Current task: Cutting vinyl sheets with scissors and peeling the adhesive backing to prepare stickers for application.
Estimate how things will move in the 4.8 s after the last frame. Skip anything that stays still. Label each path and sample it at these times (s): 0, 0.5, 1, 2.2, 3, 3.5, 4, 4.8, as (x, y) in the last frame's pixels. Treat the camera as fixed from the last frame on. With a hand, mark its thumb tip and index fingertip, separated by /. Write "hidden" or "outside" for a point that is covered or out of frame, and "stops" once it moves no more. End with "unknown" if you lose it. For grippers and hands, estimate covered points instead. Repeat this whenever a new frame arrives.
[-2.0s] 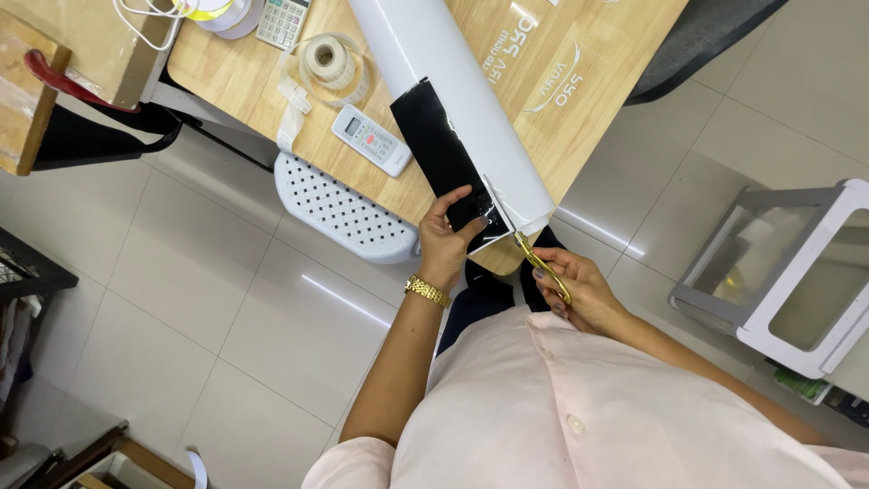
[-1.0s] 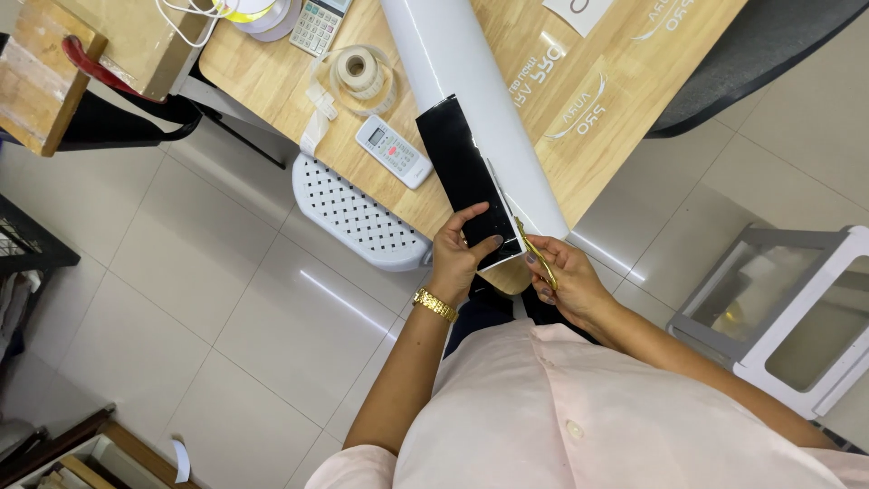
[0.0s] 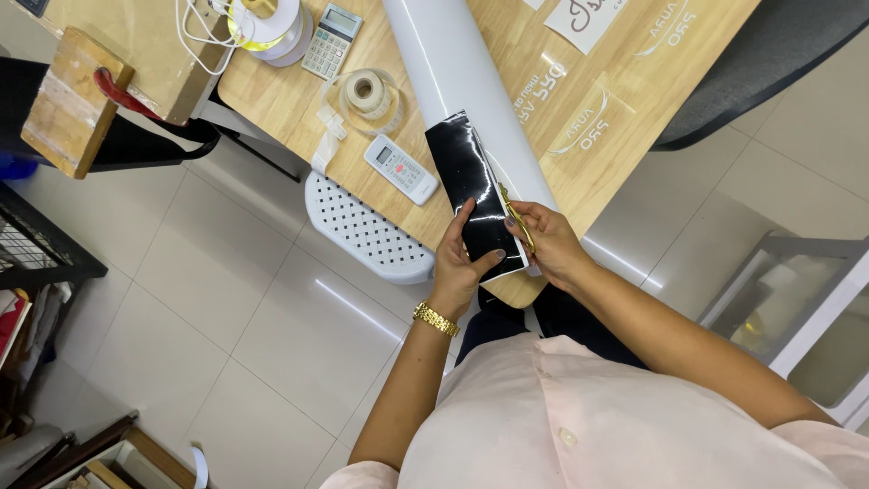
gold-handled scissors: (515, 216) (506, 199) (507, 202) (546, 107) (520, 88) (523, 90) (505, 100) (492, 102)
long black vinyl strip: (474, 190) (473, 193) (472, 197) (466, 209) stops
left hand: (498, 253)/(465, 198) (498, 256)/(466, 200) (494, 257)/(464, 201) (460, 167)/(447, 137) (464, 173)/(450, 147) stops
right hand: (503, 219)/(507, 209) (491, 198)/(497, 189) (497, 214)/(507, 192) (573, 84)/(552, 111) (544, 57)/(523, 86) (551, 69)/(524, 90) (533, 85)/(506, 98) (526, 87)/(493, 102)

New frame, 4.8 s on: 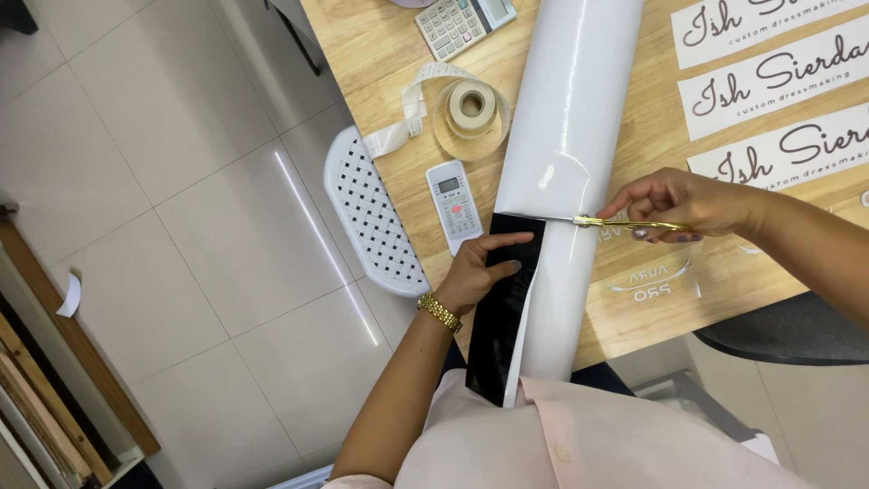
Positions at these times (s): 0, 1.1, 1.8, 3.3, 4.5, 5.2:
gold-handled scissors: (597, 221) outside outside outside outside outside
long black vinyl strip: (504, 307) (506, 386) outside outside outside outside
long white vinyl strip: hidden (502, 427) outside outside outside outside
left hand: (520, 266)/(528, 234) (531, 349)/(547, 320) outside outside outside outside
right hand: (641, 235)/(598, 222) outside/(652, 484) outside outside unknown

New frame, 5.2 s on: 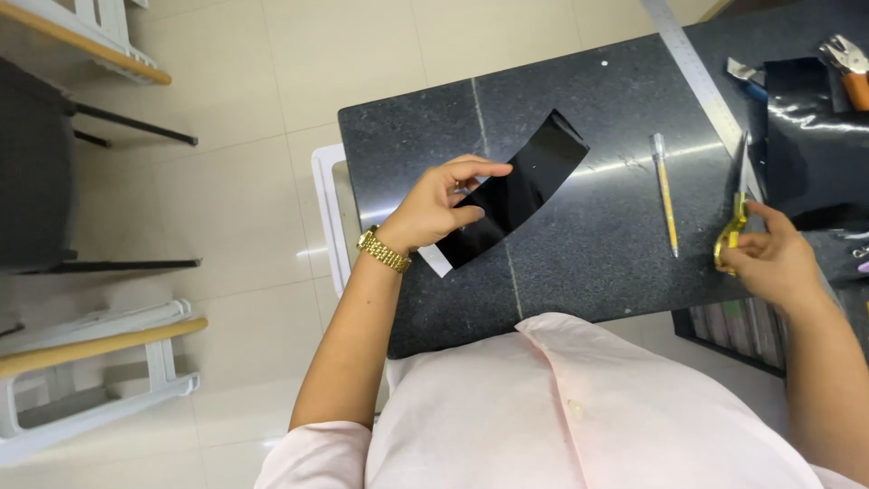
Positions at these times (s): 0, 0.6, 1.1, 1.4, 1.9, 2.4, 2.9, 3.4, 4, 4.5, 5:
gold-handled scissors: (737, 211) (564, 272) (526, 249) (525, 248) (527, 250) (527, 250) (530, 251) (532, 250) (536, 251) (541, 257) (536, 263)
long black vinyl strip: (516, 190) (493, 189) (493, 190) (491, 189) (488, 191) (488, 191) (489, 193) (497, 197) (502, 201) (506, 199) (506, 206)
left hand: (476, 212)/(509, 174) (460, 214)/(480, 160) (464, 214)/(482, 155) (463, 216)/(480, 157) (460, 218)/(478, 160) (459, 219)/(476, 161) (459, 222)/(478, 164) (461, 226)/(483, 168) (465, 228)/(491, 173) (472, 232)/(492, 186) (472, 234)/(490, 189)
right hand: (728, 253)/(747, 212) (612, 308)/(571, 268) (567, 285)/(540, 249) (566, 284)/(543, 249) (569, 284)/(547, 251) (569, 283)/(549, 253) (574, 284)/(553, 254) (581, 282)/(556, 252) (584, 285)/(559, 251) (591, 286)/(560, 257) (604, 275)/(553, 267)

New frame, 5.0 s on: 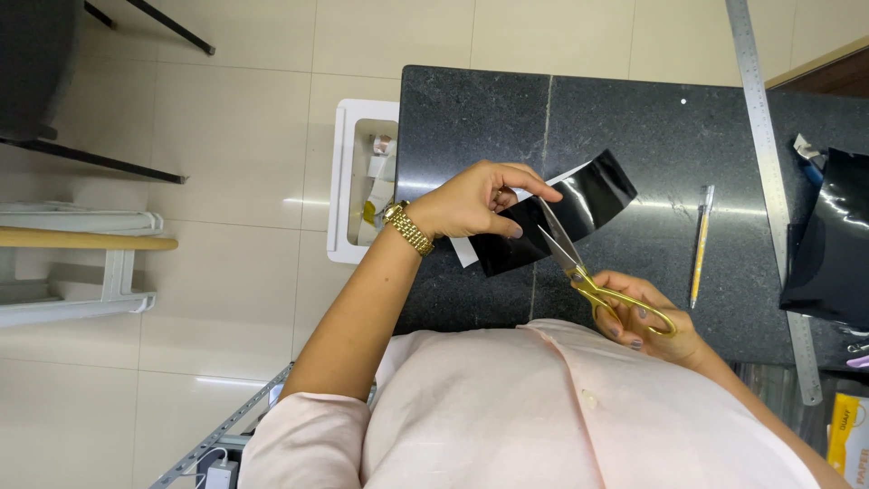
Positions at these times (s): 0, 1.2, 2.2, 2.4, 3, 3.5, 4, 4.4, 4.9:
gold-handled scissors: (585, 283) (572, 274) (720, 300) (769, 294) (775, 279) stops
long black vinyl strip: (559, 216) (568, 224) (615, 178) (619, 178) (603, 151) (584, 153) stops
long white vinyl strip: (466, 250) (546, 193) (504, 228) (508, 230) (539, 217) (535, 224) (563, 251) (586, 253) (601, 244)
small black vinyl piece: hidden hidden (541, 229) (547, 230) (515, 187) (493, 184) (500, 203) (512, 249) (534, 270)
left hand: (522, 236)/(557, 196) (526, 250)/(563, 213) (552, 223)/(587, 194) (556, 221)/(594, 194) (528, 181)/(569, 156) (507, 170)/(539, 146) (505, 192)/(521, 162) (520, 237)/(535, 206) (540, 267)/(551, 237)
right hand: (640, 311)/(584, 289) (595, 315)/(575, 277) (704, 341)/(713, 302) (748, 332)/(775, 304) (702, 267)/(717, 252) (564, 225)/(608, 193) (597, 250)/(643, 217) (645, 242)/(659, 228) (652, 237)/(655, 227)

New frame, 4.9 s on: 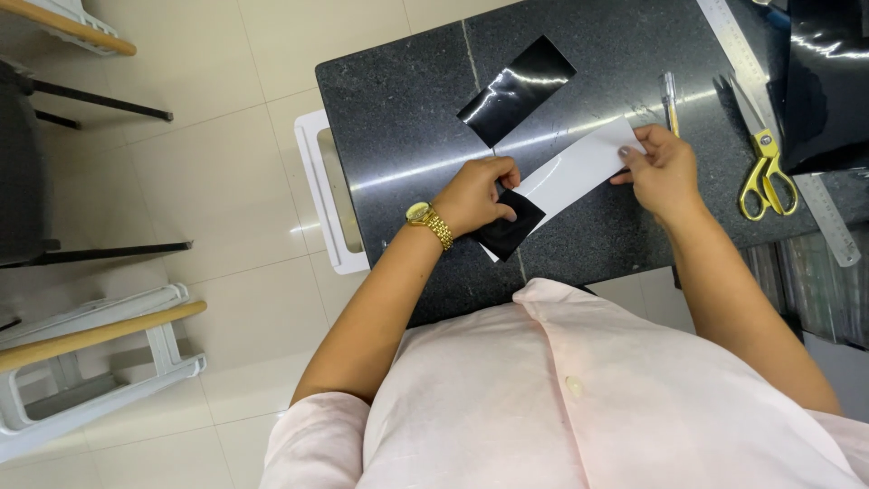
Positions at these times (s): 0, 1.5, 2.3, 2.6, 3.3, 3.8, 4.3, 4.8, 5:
gold-handled scissors: (764, 149) (764, 149) (762, 152) (759, 154) (674, 247) (629, 255) (615, 243) (611, 241) (607, 240)
long white vinyl strip: (570, 177) (546, 143) (554, 144) (573, 129) (598, 118) (604, 146) stops
small black vinyl piece: (509, 225) (520, 223) (518, 225) (522, 228) (519, 231) (522, 243) stops
left hand: (514, 221)/(515, 187) (511, 203)/(530, 171) (516, 209)/(534, 174) (519, 210)/(544, 172) (519, 211)/(553, 158) (520, 220)/(565, 169) stops
right hand: (623, 150)/(623, 139) (537, 227)/(545, 205) (777, 199)/(784, 178) (765, 209)/(772, 186) (697, 300)/(676, 250) (663, 301)/(620, 255) (643, 281)/(611, 243) (638, 276)/(614, 240) (632, 275)/(609, 241)

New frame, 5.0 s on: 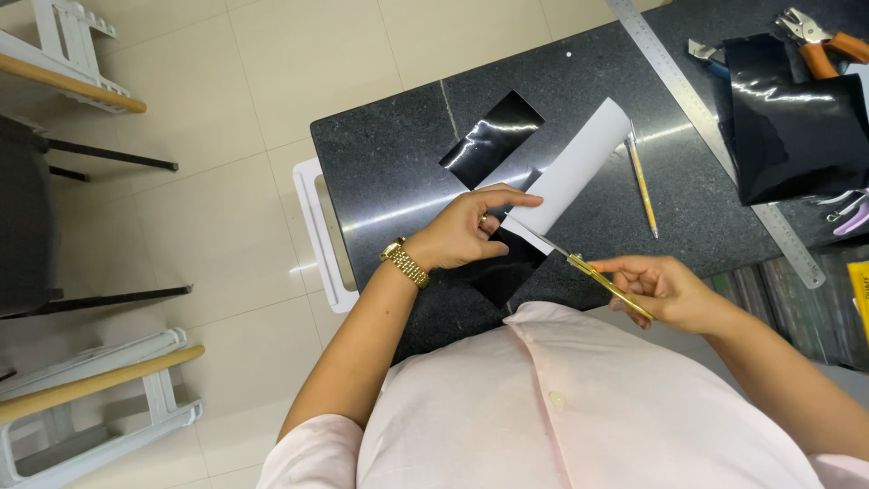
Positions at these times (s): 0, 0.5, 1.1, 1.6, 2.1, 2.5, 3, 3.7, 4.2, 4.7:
gold-handled scissors: (584, 266) (715, 205) (713, 197) stops
long white vinyl strip: (566, 181) (535, 189) stops
small black vinyl piece: (508, 268) (471, 257) (459, 251) (460, 250) (405, 273) (418, 257) (417, 249) stops
small white vinyl piece: hidden (494, 234) (481, 234) (468, 241) (454, 248) (505, 241) (530, 258) (497, 267) (494, 268) (500, 289)
left hand: (500, 247)/(541, 203) (478, 247)/(496, 208) (466, 238)/(471, 214) (450, 256)/(435, 221) (392, 280)/(382, 257) (405, 261)/(396, 245) (423, 258)/(413, 262) (424, 263)/(423, 256) (487, 272)/(493, 269) (501, 264)/(497, 259)
right hand: (611, 299)/(587, 267) (714, 250)/(722, 219) (512, 255)/(505, 225) (478, 246)/(476, 236) (467, 262)/(459, 223) (529, 248)/(515, 212) (546, 266)/(534, 210) (515, 268)/(515, 247) (505, 267)/(499, 248) (514, 271)/(496, 254)

